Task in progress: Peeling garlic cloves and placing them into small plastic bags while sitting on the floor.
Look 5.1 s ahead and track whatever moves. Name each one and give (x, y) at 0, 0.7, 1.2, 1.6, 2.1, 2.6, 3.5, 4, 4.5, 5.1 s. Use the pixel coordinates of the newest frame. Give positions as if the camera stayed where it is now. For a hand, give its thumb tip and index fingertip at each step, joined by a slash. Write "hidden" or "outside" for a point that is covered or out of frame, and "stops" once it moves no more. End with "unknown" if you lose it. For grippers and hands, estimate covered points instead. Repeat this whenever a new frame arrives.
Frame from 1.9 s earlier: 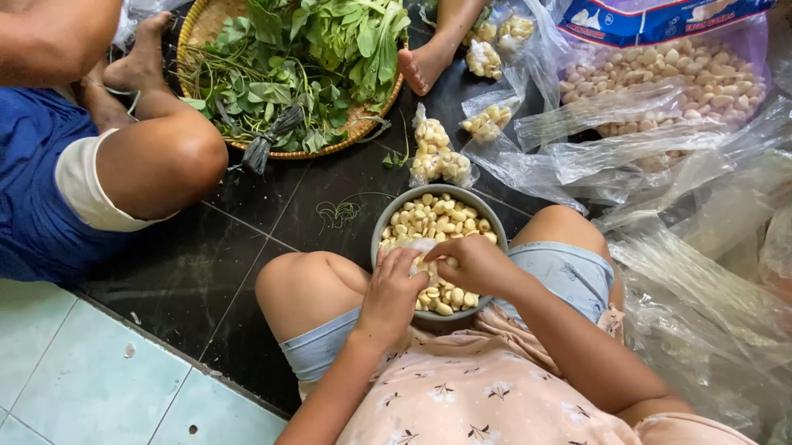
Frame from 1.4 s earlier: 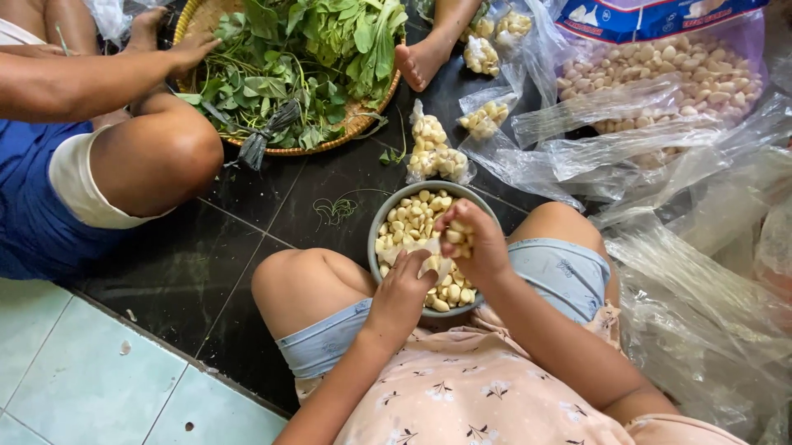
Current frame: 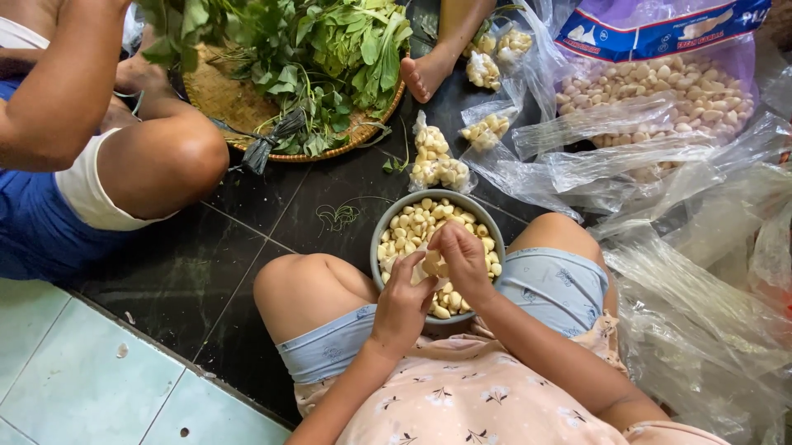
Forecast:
small clear plastic bag of garlic: (428, 266) (425, 265) (427, 263) (424, 265) (418, 266) (425, 267) (412, 244) (426, 251) (427, 261) (436, 248)
left hand: (435, 285)/(435, 282) (438, 282)/(435, 287) (432, 282)/(429, 282) (422, 289)/(423, 286) (418, 284)/(418, 280) (428, 286)/(427, 287) (411, 260)/(407, 256) (419, 273)/(419, 269) (414, 277)/(425, 271) (424, 262)/(429, 261)
right hand: (443, 228)/(427, 248) (425, 269)/(424, 261) (433, 260)/(435, 235) (444, 234)/(442, 217) (444, 218)/(440, 209) (431, 284)/(426, 258) (439, 240)/(442, 217) (439, 273)/(452, 249) (443, 269)/(453, 263) (465, 235)/(459, 247)

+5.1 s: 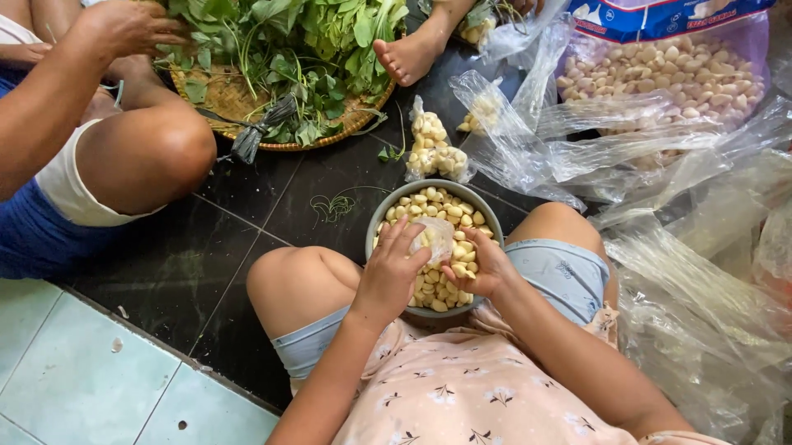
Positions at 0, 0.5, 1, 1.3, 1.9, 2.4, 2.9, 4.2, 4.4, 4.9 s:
small clear plastic bag of garlic: (432, 241) (431, 250) (427, 245) (420, 252) (403, 249) (375, 241) (387, 246) (402, 277) (367, 268) (388, 257)
handful of peeled garlic cloves: (463, 256) (449, 218) (438, 224) (436, 227) hidden hidden hidden hidden hidden hidden
left hand: (420, 256)/(425, 255) (438, 264)/(435, 268) (432, 271)/(432, 271) (428, 270)/(426, 271) (411, 271)/(413, 273) (402, 290)/(354, 206) (436, 297)/(386, 221) (370, 291)/(400, 308) (370, 293)/(385, 283) (385, 292)/(382, 278)
right hand: (462, 226)/(456, 238) (463, 191)/(443, 192) (452, 209)/(433, 209) (447, 216)/(432, 217) (409, 250)/(398, 239) (380, 263)/(390, 255) (368, 229)/(387, 235) (385, 336)/(392, 327) (402, 326)/(382, 305) (392, 293)/(397, 287)

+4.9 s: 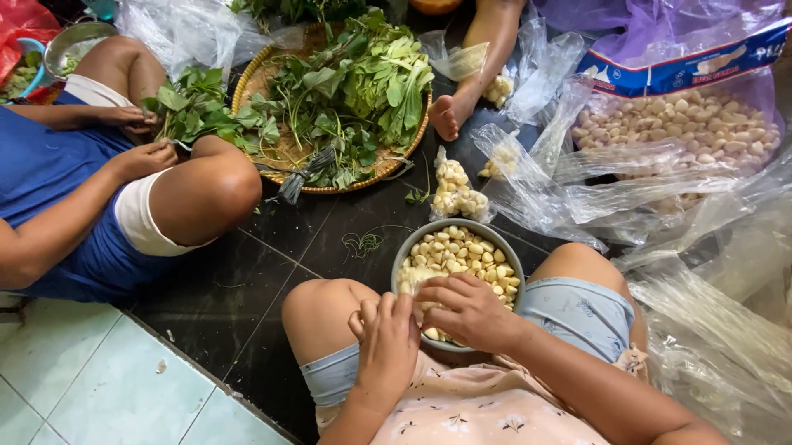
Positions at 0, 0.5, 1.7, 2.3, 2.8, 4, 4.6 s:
small clear plastic bag of garlic: (417, 287) (431, 352) (425, 326) (427, 314) (417, 311) (497, 198) (505, 161)
small clear plastic bag: (526, 185) (526, 185) (526, 185) (526, 185) (526, 185) (526, 185) (536, 158)
left hand: (412, 320)/(411, 307) (416, 329)/(419, 317) (419, 330)/(426, 314) (420, 309)/(418, 305) (415, 304)/(412, 301) (357, 325)/(323, 300) (331, 300)/(307, 280)
right hand: (421, 322)/(426, 316) (421, 319)/(423, 316) (428, 327)/(420, 316) (429, 307)/(427, 287) (420, 303)/(416, 291) (521, 185)/(499, 181) (535, 210)/(530, 203)

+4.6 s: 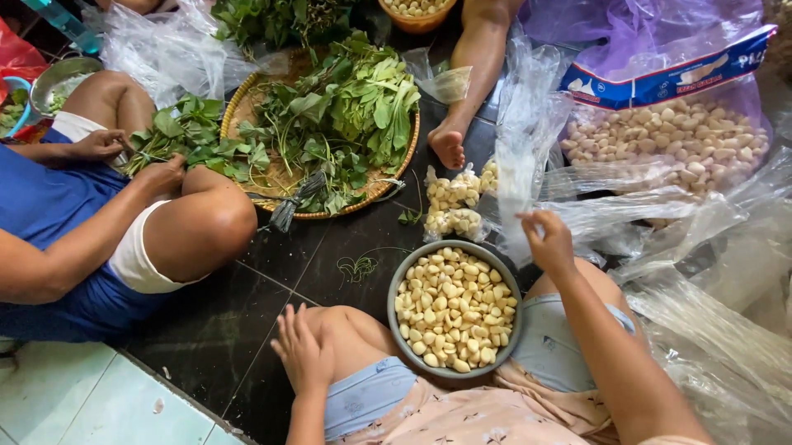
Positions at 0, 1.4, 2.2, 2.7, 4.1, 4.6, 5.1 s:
small clear plastic bag: (520, 173) (397, 341) (423, 314) (458, 306) (570, 351) (574, 346) (581, 349)
grey bowl of peeled garlic: (454, 308) (454, 308) (454, 308) (454, 308) (571, 286) (553, 285) (556, 288)
left hand: (326, 327)/(301, 308) (428, 373)/(439, 375) (432, 320)/(440, 313) (459, 310)/(457, 284) (518, 343)/(536, 307) (527, 336)/(539, 298) (529, 344)/(544, 309)
right hand: (523, 223)/(518, 216) (462, 423)/(436, 403) (706, 380)/(719, 367) (691, 408)/(701, 408) unknown

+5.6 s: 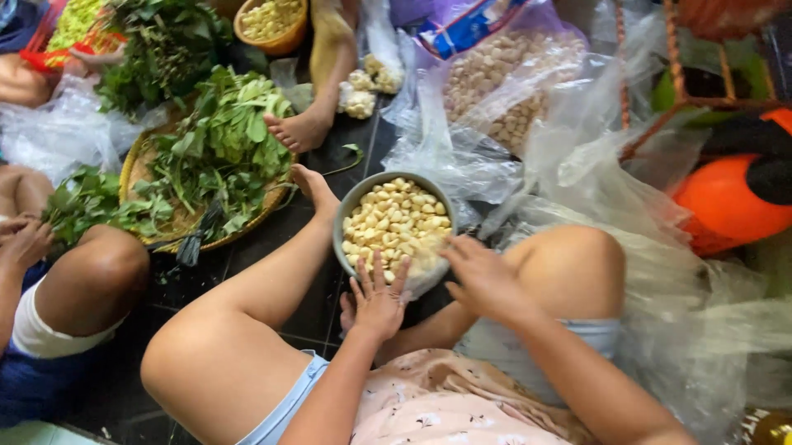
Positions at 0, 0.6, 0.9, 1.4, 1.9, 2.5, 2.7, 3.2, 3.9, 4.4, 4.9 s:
small clear plastic bag: (423, 265) (425, 251) (450, 264) (480, 264) (486, 287) (478, 286) (474, 284) (476, 276) (511, 273) (483, 239) (525, 267)
grey bowl of peeled garlic: (395, 229) (399, 218) (430, 228) (456, 223) (478, 233) (474, 231) (471, 230) (492, 240) stops
left hand: (408, 296)/(405, 260) (425, 259)/(407, 230) (451, 273)/(435, 244) (475, 278)/(458, 242) (479, 307)/(468, 260) (463, 302)/(466, 257) (457, 298)/(462, 253) (459, 292)/(454, 260) (484, 303)/(480, 285) (466, 287)/(460, 265) (498, 324)/(487, 275)
right hand: (453, 288)/(443, 253) (455, 271)/(447, 238) (460, 292)/(472, 266) (488, 296)/(502, 279) (500, 306)/(503, 285) (488, 292)/(497, 280) (478, 294)/(495, 279) (481, 303)/(495, 269) (520, 295)/(539, 247) (528, 268)/(532, 248) (561, 242)/(562, 249)

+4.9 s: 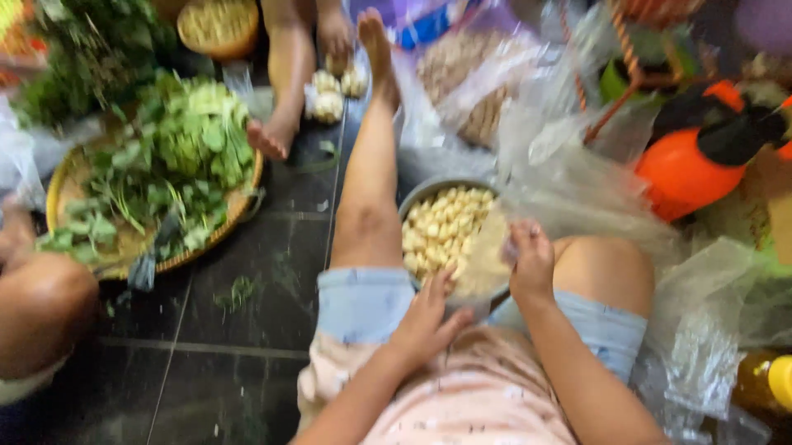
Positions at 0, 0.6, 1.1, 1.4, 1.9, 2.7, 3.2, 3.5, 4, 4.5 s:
small clear plastic bag: (486, 253) (480, 219) (420, 211) (433, 219) (423, 226) (418, 242) (425, 244) (428, 242) (402, 227) (401, 227)
left hand: (470, 312)/(453, 265) (466, 286)/(444, 230) (429, 256)/(421, 261) (425, 260)/(420, 250) (433, 270)/(430, 262) (413, 261)/(404, 245) (427, 264)/(419, 250) (416, 239)/(434, 240) (390, 233)/(393, 233) (395, 237)/(396, 230)
right hand: (516, 224)/(518, 231) (485, 247)/(507, 246) (444, 241)/(455, 250) (435, 262)/(432, 239) (438, 256)/(449, 253) (425, 261)/(425, 224) (438, 245)/(435, 239) (449, 216)/(446, 209) (419, 239)/(428, 223) (423, 233)/(431, 225)

